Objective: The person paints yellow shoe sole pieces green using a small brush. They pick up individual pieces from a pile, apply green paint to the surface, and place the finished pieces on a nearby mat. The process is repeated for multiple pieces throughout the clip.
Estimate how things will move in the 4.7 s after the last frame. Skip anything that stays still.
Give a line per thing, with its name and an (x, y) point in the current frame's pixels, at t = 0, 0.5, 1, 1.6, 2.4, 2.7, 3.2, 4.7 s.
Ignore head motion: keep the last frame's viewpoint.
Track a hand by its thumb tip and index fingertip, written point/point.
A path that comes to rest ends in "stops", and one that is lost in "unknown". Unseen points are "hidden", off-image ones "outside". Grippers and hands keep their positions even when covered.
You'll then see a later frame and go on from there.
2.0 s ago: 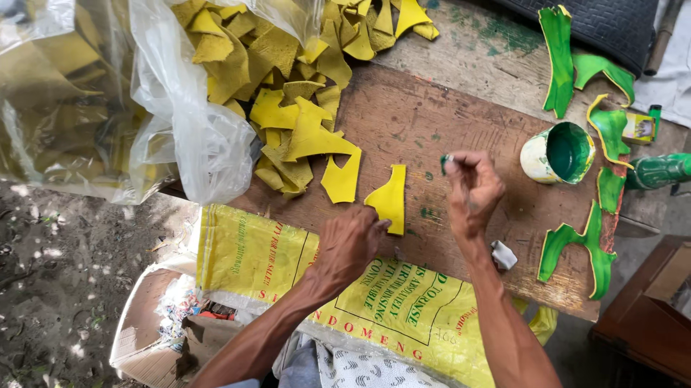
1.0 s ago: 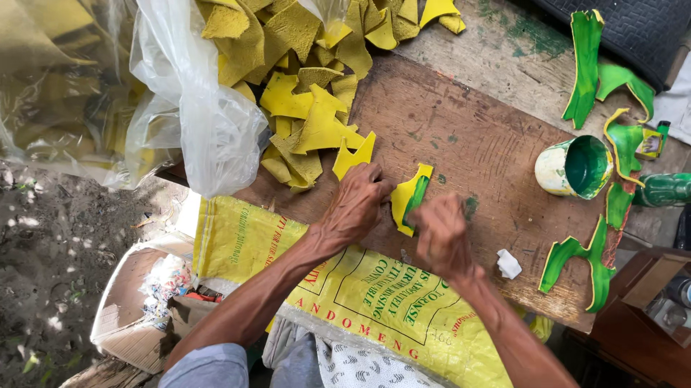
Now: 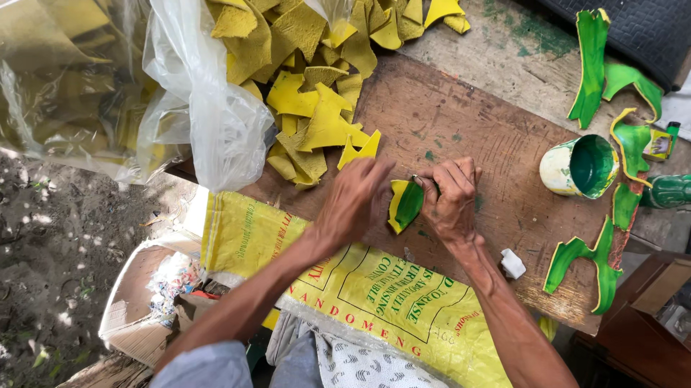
yellow sole piece painted green, with a squared neck: (405, 204) (405, 198) (404, 207) (433, 212) (413, 203) (427, 217) stops
small green-tipped paint applicator: (416, 180) hidden hidden (475, 188) (453, 193) (445, 194) (453, 183) hidden
left hand: (386, 192)/(392, 166) (395, 224)/(390, 196) (394, 226)/(390, 202) (389, 186)/(416, 167) (407, 242)/(394, 209) (397, 241)/(390, 211) (397, 241)/(391, 215) (397, 241)/(397, 223)
right hand: (418, 177)/(423, 180) (418, 185)/(421, 192) (416, 182)/(412, 191) (476, 186)/(476, 184) (425, 208)/(425, 210) (441, 204)/(439, 207) (443, 184)/(445, 191) (439, 194)/(440, 204)

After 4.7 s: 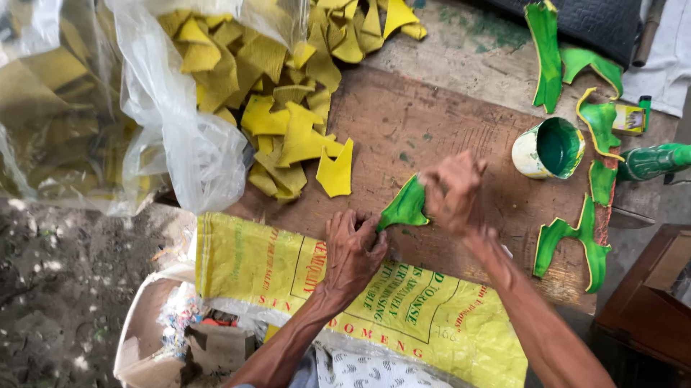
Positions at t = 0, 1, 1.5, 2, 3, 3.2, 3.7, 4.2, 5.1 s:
yellow sole piece painted green, with a squared neck: (407, 206) (406, 197) (399, 196) (392, 185) (548, 5) outside (525, 60) (519, 65) (519, 65)
triangular yellow sole piece painted green: (398, 15) (398, 15) (398, 15) (398, 15) (398, 15) (398, 15) (398, 15) (409, 70) (431, 192)
small green-tipped paint applicator: hidden hidden (406, 175) (426, 195) (466, 235) (462, 242) (460, 235) (466, 236) (473, 225)
left hand: (381, 232)/(379, 215) (395, 237)/(388, 223) (383, 163)/(420, 142) (387, 160)/(411, 149) (501, 20)/outside outside (498, 52)/(516, 33) (453, 13)/(465, 7) (409, 201)/(418, 191)
right hand: (414, 181)/(418, 191) (447, 190)/(451, 193) (409, 178)/(410, 180) (401, 200)/(395, 210) (472, 237)/(476, 233) (466, 243)/(473, 239) (463, 235)/(468, 232) (468, 238)/(474, 233) (475, 225)/(478, 222)

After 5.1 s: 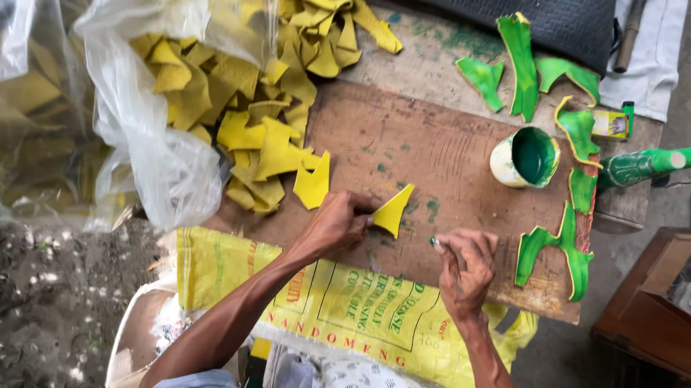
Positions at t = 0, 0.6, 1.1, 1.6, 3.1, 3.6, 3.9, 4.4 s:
triangular yellow sole piece painted green: (393, 211) (389, 215) (385, 192) (391, 209) (383, 218) (383, 215) (380, 214) (379, 210)
small green-tipped paint applicator: (435, 241) (421, 225) (410, 212) (407, 171) (417, 232) (376, 235) (375, 229) hidden
left hand: (372, 221)/(382, 211) (363, 224)/(364, 218) (372, 215)/(367, 209) (366, 223)/(368, 219) (374, 226)/(362, 201) (374, 248)/(364, 239) (372, 247)/(363, 243) (374, 248)/(366, 245)
right hand: (438, 242)/(439, 238) (393, 221)/(394, 228) (413, 212)/(416, 210) (410, 173)/(412, 183) (418, 232)/(420, 227) (385, 228)/(384, 231) (389, 217)/(393, 221) (389, 211)/(386, 219)

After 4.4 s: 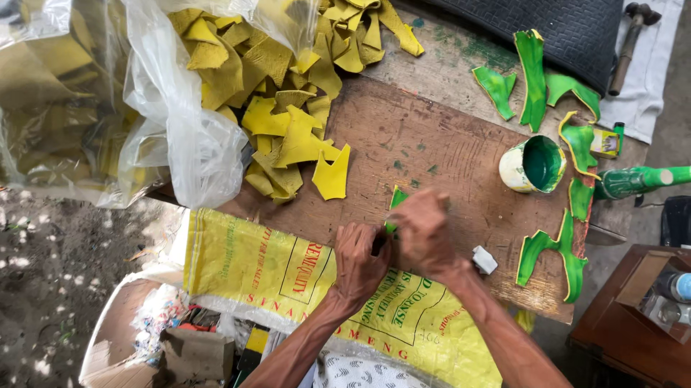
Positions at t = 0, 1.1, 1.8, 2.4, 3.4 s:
triangular yellow sole piece painted green: (397, 203) (393, 217) (396, 206) (419, 184) (475, 64)
left hand: (389, 239)/(382, 235) (379, 193)/(405, 173) (373, 184)/(402, 174) (400, 156)/(421, 143) (446, 64)/(453, 61)
right hand: (406, 204)/(402, 212) (396, 203)/(400, 204) (410, 197)/(407, 202) (453, 214)/(455, 214) (457, 225)/(462, 223)

